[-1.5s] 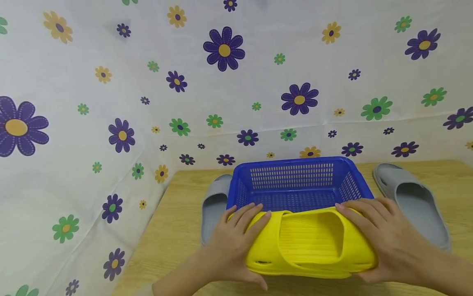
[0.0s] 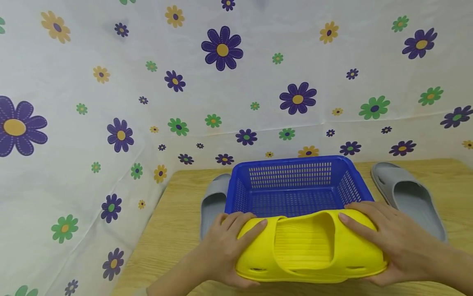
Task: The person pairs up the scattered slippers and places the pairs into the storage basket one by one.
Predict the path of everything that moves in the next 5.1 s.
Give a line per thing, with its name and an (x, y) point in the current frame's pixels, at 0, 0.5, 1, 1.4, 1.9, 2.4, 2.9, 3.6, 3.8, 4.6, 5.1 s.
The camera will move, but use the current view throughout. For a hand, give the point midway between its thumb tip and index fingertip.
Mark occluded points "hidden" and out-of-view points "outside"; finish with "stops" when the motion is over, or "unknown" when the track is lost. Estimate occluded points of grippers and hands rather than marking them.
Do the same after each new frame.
nested pair of yellow slippers: (309, 247) (308, 248) (308, 245) (304, 243) (304, 233) (300, 212) (297, 200) (295, 196) (293, 195) (295, 191) (297, 196)
left hand: (255, 246) (260, 247) (264, 246) (266, 244) (266, 233) (265, 214) (263, 203) (262, 201) (258, 208) (247, 231) (242, 239)
right hand: (332, 240) (327, 242) (326, 241) (322, 240) (319, 224) (318, 205) (314, 194) (311, 190) (311, 190) (307, 185) (306, 189)

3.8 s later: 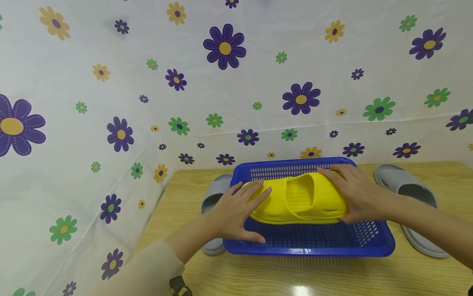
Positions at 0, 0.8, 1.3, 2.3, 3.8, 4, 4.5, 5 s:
nested pair of yellow slippers: (298, 199) (299, 196) (300, 201) (299, 199) (311, 176) stops
blue plastic basket: (302, 206) (302, 206) (302, 206) (302, 206) (302, 206) (306, 206) (306, 204) (313, 197)
left hand: (260, 210) (248, 233) (244, 242) (245, 244) (245, 239) (245, 236) (247, 233) (255, 224)
right hand: (314, 192) (310, 187) (308, 191) (307, 191) (334, 227) (337, 231) (339, 232) (345, 223)

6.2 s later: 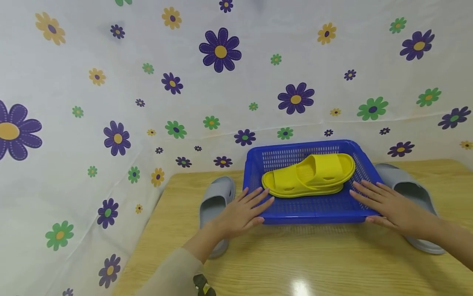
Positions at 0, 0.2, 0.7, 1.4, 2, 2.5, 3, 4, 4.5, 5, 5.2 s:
left hand: (260, 204) (259, 204) (255, 205) (235, 197) (225, 196) (220, 197) stops
right hand: (342, 202) (341, 202) (344, 203) (356, 188) (367, 179) (376, 174) (373, 177) (376, 182) (372, 180) stops

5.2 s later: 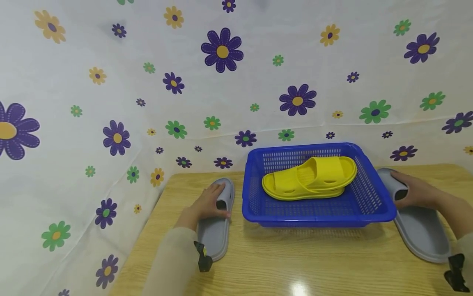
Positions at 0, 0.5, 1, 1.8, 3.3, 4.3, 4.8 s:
gray slipper: (216, 220) (216, 221) (216, 223) (217, 226) (221, 237) (223, 243) (223, 243)
gray slipper: (415, 215) (416, 219) (416, 221) (417, 226) (419, 238) (420, 243) (418, 243)
right hand: (373, 186) (374, 190) (375, 191) (376, 194) (380, 204) stops

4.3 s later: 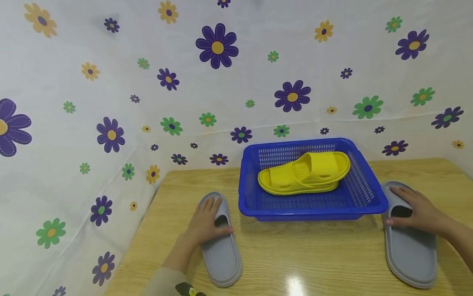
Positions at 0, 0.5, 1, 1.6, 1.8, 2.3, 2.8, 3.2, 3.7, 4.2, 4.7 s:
gray slipper: (220, 238) (219, 239) (221, 241) (222, 244) (222, 245) (224, 246) (226, 249) (228, 251) (231, 253) (234, 255) (235, 255)
gray slipper: (409, 234) (408, 235) (408, 237) (408, 240) (409, 241) (406, 244) (404, 246) (402, 247) (399, 250) stops
left hand: (220, 209) (221, 210) (222, 212) (222, 213) (222, 214) (222, 216) (223, 218) (224, 218) (225, 221) (228, 222) (229, 226)
right hand: (372, 200) (370, 199) (371, 202) (372, 206) (373, 207) (374, 209) (375, 212) (374, 214) (374, 216) (374, 216) (376, 224)

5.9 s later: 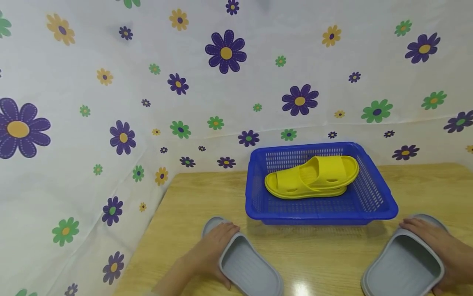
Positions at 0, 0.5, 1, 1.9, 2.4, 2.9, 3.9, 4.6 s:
gray slipper: (242, 258) (243, 258) (246, 260) (251, 266) (255, 268) (260, 271) (266, 270) (267, 271)
gray slipper: (405, 259) (404, 260) (402, 263) (399, 267) (397, 270) (394, 270) (390, 272) (389, 273)
left hand: (228, 249) (229, 250) (231, 252) (238, 256) (241, 259) (247, 261) (254, 262) (252, 262)
right hand: (395, 250) (396, 252) (393, 255) (388, 259) (384, 260) (381, 262) (374, 263) (377, 264)

